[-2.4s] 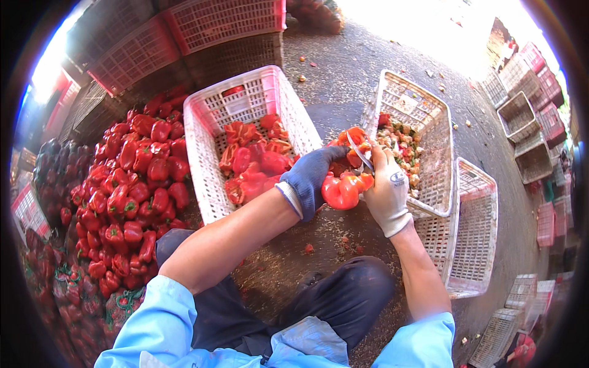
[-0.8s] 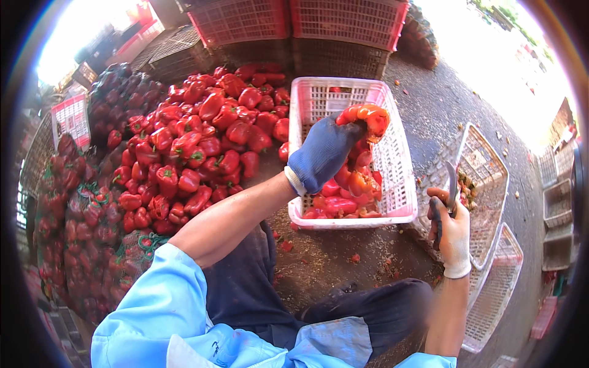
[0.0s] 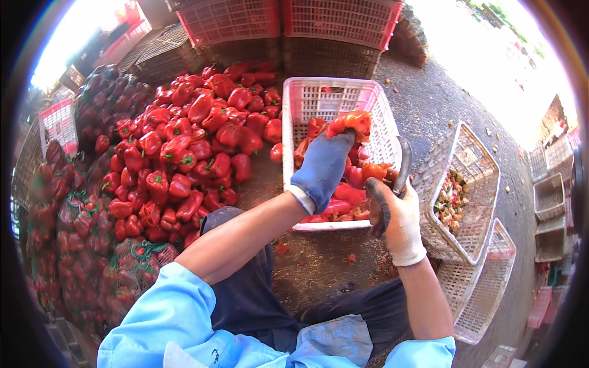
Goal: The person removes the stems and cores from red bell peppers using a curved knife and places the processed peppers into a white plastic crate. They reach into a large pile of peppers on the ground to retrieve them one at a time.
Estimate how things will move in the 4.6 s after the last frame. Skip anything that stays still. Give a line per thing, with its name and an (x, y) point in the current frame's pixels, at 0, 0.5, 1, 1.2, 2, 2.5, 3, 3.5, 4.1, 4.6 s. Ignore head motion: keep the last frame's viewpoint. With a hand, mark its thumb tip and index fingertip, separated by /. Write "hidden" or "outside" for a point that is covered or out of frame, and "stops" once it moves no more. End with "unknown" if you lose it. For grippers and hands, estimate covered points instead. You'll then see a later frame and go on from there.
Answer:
curved knife: (403, 167) (445, 189) (472, 204) (468, 213) (476, 228) (479, 233) (467, 199) (442, 167) (430, 174) (431, 181)
cut orange-red bell peppers: (357, 138) (402, 166) (446, 163) (454, 163) (473, 188) (427, 130) hidden hidden hidden hidden
left hand: (351, 136)/(358, 141) (392, 155)/(404, 164) (443, 160)/(441, 168) (452, 162)/(450, 169) (467, 186)/(467, 191) (422, 141)/(419, 145) (245, 143)/(241, 131) (232, 196)/(236, 193) (239, 200)/(239, 200) (234, 201)/(233, 199)
right hand: (373, 179)/(378, 168) (424, 191)/(426, 183) (454, 202)/(462, 191) (459, 214)/(467, 198) (471, 213)/(477, 201) (478, 234)/(480, 226) (456, 205)/(454, 198) (425, 182)/(424, 177) (413, 189)/(411, 180) (415, 188)/(413, 186)

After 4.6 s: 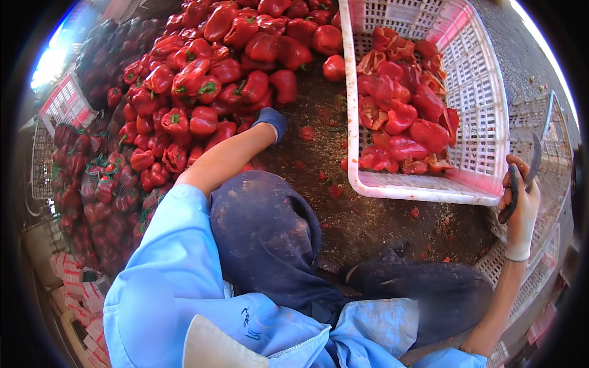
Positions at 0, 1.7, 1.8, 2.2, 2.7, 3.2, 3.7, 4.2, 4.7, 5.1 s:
curved knife: (534, 166) (526, 143) (528, 138) (560, 189) (562, 204) (560, 196) (560, 210) (560, 220) (565, 208) (569, 207)
small red bell peppers: hidden (489, 123) (497, 127) (545, 180) (553, 177) (563, 190) (571, 200) (573, 198) (566, 199) hidden
left hand: (277, 127)/(276, 124) (493, 84)/(492, 110) (505, 97)/(500, 121) (557, 190)/(543, 178) (552, 184)/(549, 150) (558, 207)/(568, 199) unknown
right hand: (515, 166)/(510, 158) (479, 163)/(507, 104) (481, 163)/(510, 106) (530, 201)/(546, 157) (549, 210)/(573, 183) (547, 205)/(567, 193) (541, 187)/(550, 184) (551, 222)/(562, 214) (555, 215)/(571, 203) (534, 209)/(542, 198)

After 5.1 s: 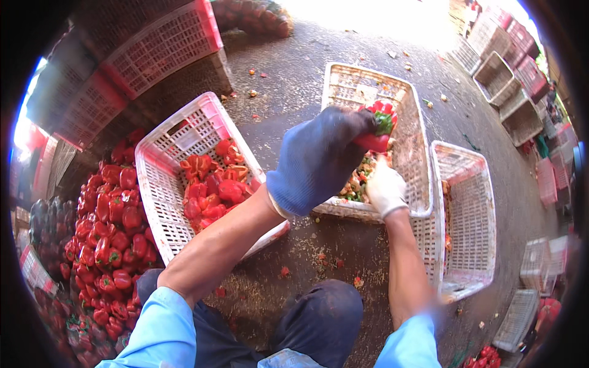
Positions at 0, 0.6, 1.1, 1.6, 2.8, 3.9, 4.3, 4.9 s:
curved knife: (357, 135) (323, 132) (176, 181) (178, 211) (325, 108) (330, 117) (329, 116) (305, 116)
small red bell peppers: (375, 127) (246, 159) (182, 214) (186, 233) hidden hidden hidden hidden
crushed red bell pepper: hidden hidden hidden hidden hidden hidden (104, 230) (91, 244)
left hand: (363, 144)/(371, 126) (242, 175)/(238, 146) (191, 224)/(177, 190) (180, 246)/(183, 229) (162, 229)/(163, 214) (117, 223)/(118, 224) (113, 230)/(114, 230) (84, 241)/(83, 246)
right hand: (373, 173)/(379, 154) (301, 150)/(301, 157) (172, 210)/(191, 215) (181, 236)/(191, 239) (313, 134)/(311, 118) (323, 139)/(325, 132) (320, 140)/(322, 131) (294, 138)/(296, 128)

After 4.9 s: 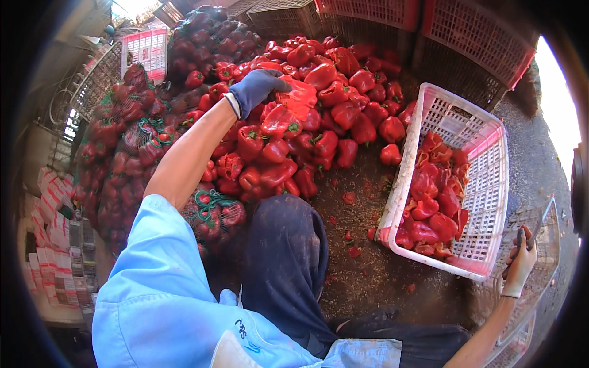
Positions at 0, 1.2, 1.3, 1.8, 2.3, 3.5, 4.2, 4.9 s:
curved knife: (535, 230) (528, 233) (520, 225) (531, 209) (533, 223) (494, 219) (491, 223) (488, 220)
crushed red bell pepper: (296, 96) (476, 153) (490, 159) (517, 198) (502, 201) (450, 201) stops
left hand: (288, 84)/(281, 87) (482, 113)/(476, 131) (497, 121)/(491, 141) (517, 170)/(516, 182) (485, 150)/(492, 181) (440, 200)/(443, 204) (438, 198)/(444, 204) (443, 204)/(442, 209)
right hand: (521, 234)/(523, 226) (515, 231)/(508, 224) (510, 227)/(501, 219) (514, 215)/(503, 205) (519, 218)/(507, 215) (478, 227)/(464, 236) (471, 232)/(467, 226) (467, 234)/(465, 226)

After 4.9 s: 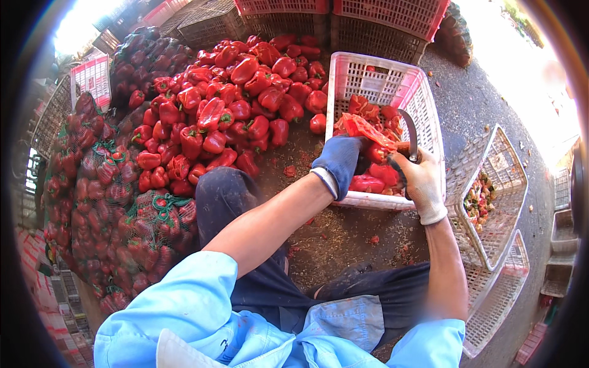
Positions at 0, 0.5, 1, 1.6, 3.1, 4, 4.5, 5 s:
curved knife: (411, 136) (500, 154) (491, 155) (484, 156) (418, 137) (416, 140) (416, 136) (423, 134)
crushed red bell pepper: (370, 134) (376, 109) hidden hidden hidden hidden hidden hidden
split red bell pepper: (211, 114) (211, 114) (211, 114) (211, 107) (378, 145) (377, 149) (370, 149) (390, 134)
pepper stem and core: hidden hidden hidden hidden (358, 141) (350, 135) (345, 131) (341, 111)
left hand: (368, 142)/(370, 146) (377, 116)/(364, 114) (214, 111)/(198, 99) (209, 117)/(202, 116) (351, 142)/(343, 153) (345, 149)/(338, 139) (345, 131)/(342, 139) (337, 114)/(339, 112)
right hand: (394, 153)/(391, 149) (490, 151)/(488, 144) (503, 203)/(510, 199) (473, 166)/(472, 163) (394, 157)/(393, 141) (394, 162)/(391, 144) (396, 155)/(393, 149) (405, 141)/(409, 132)

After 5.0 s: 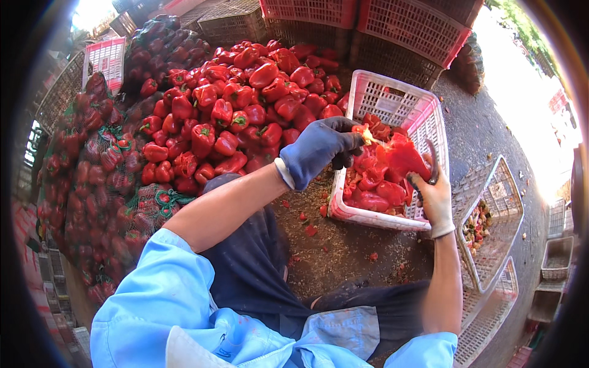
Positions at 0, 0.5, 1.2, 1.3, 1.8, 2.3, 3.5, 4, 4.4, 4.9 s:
curved knife: (433, 163) (408, 162) (496, 207) (489, 200) (466, 181) (459, 190) hidden hidden (449, 186) (455, 142)
pepper stem and core: (364, 134) (398, 172) hidden hidden hidden hidden hidden hidden hidden hidden
large red bell pepper: hidden hidden hidden hidden hidden hidden hidden (195, 156) (182, 148) (237, 100)
left hand: (361, 137)/(362, 134) (388, 183)/(394, 174) (227, 111)/(212, 113) (230, 111)/(217, 115) (219, 114)/(211, 115) (228, 121)/(234, 101) (192, 154)/(201, 141) (192, 160)/(191, 148) (183, 150)/(180, 133) (229, 102)/(238, 106)
right hand: (417, 168)/(421, 159) (393, 175)/(389, 175) (485, 210)/(483, 211) (477, 206)/(475, 208) (454, 190)/(452, 189) (446, 195)/(445, 197) (447, 187)/(445, 185) (448, 183)/(446, 184) (439, 198)/(437, 194) (442, 150)/(438, 141)

